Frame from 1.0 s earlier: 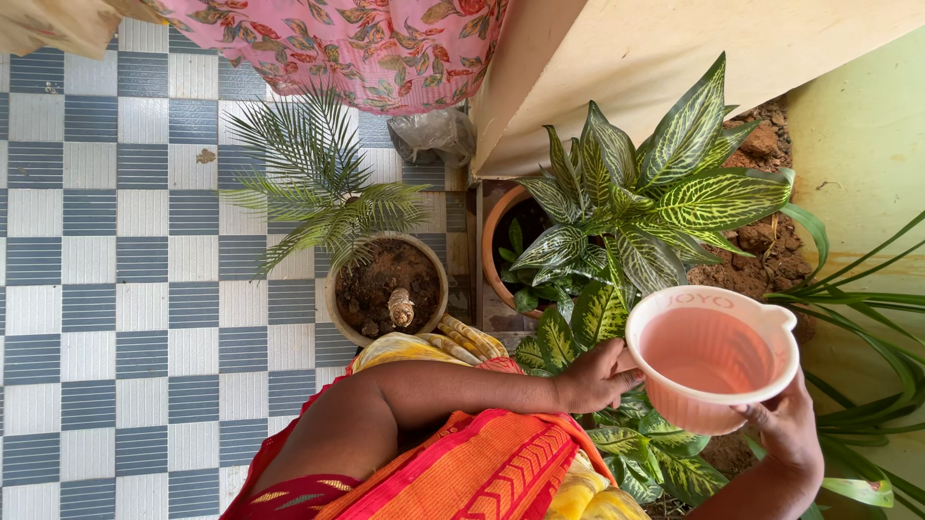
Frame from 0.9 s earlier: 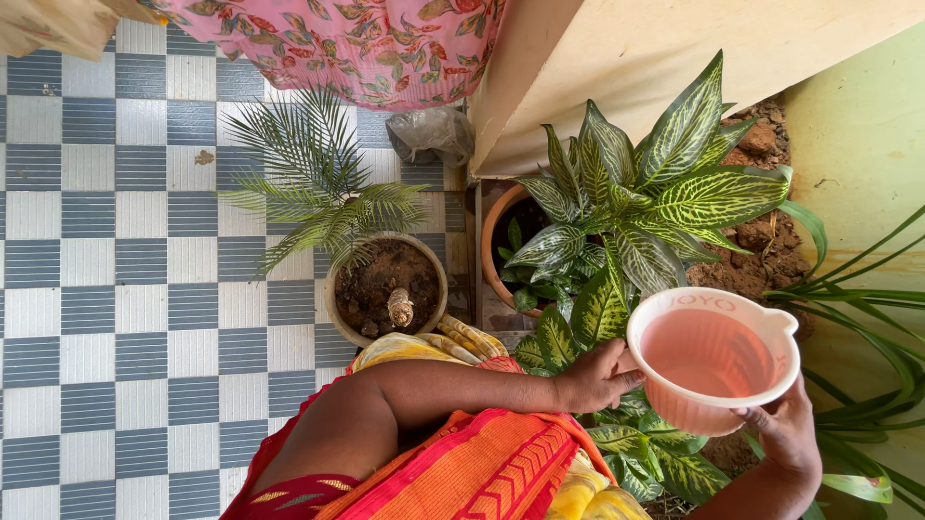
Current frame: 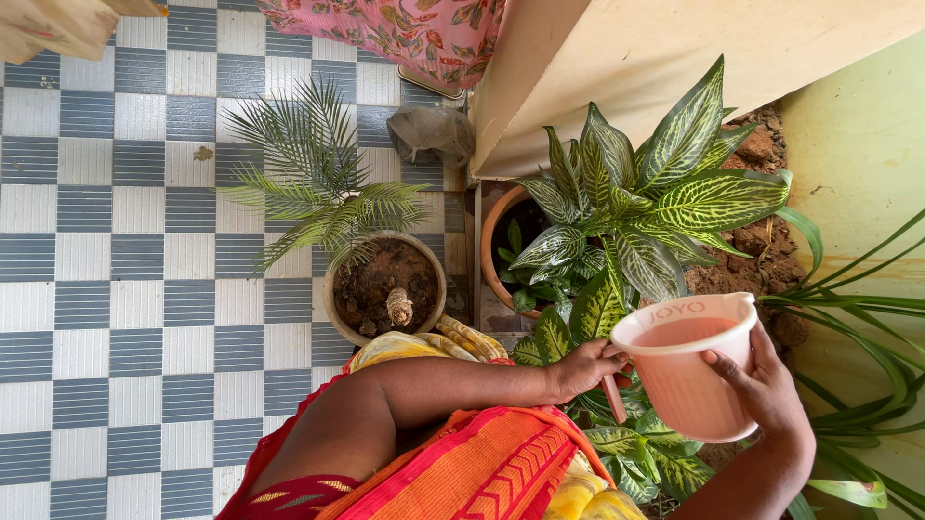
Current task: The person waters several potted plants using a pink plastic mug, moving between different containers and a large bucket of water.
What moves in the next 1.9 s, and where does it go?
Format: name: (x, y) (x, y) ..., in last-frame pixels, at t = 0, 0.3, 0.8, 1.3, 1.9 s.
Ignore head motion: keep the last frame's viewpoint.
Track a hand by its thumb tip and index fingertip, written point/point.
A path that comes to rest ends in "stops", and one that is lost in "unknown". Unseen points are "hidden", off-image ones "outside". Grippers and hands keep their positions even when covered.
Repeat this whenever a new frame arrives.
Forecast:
left hand: (629, 355)/(635, 356) (638, 373)/(631, 364) (633, 365)/(638, 368) (632, 364)/(639, 365) (643, 395)/(641, 344)
right hand: (709, 354)/(742, 313) (732, 397)/(766, 341) (716, 368)/(747, 333) (714, 368)/(750, 330) (750, 416)/(760, 345)

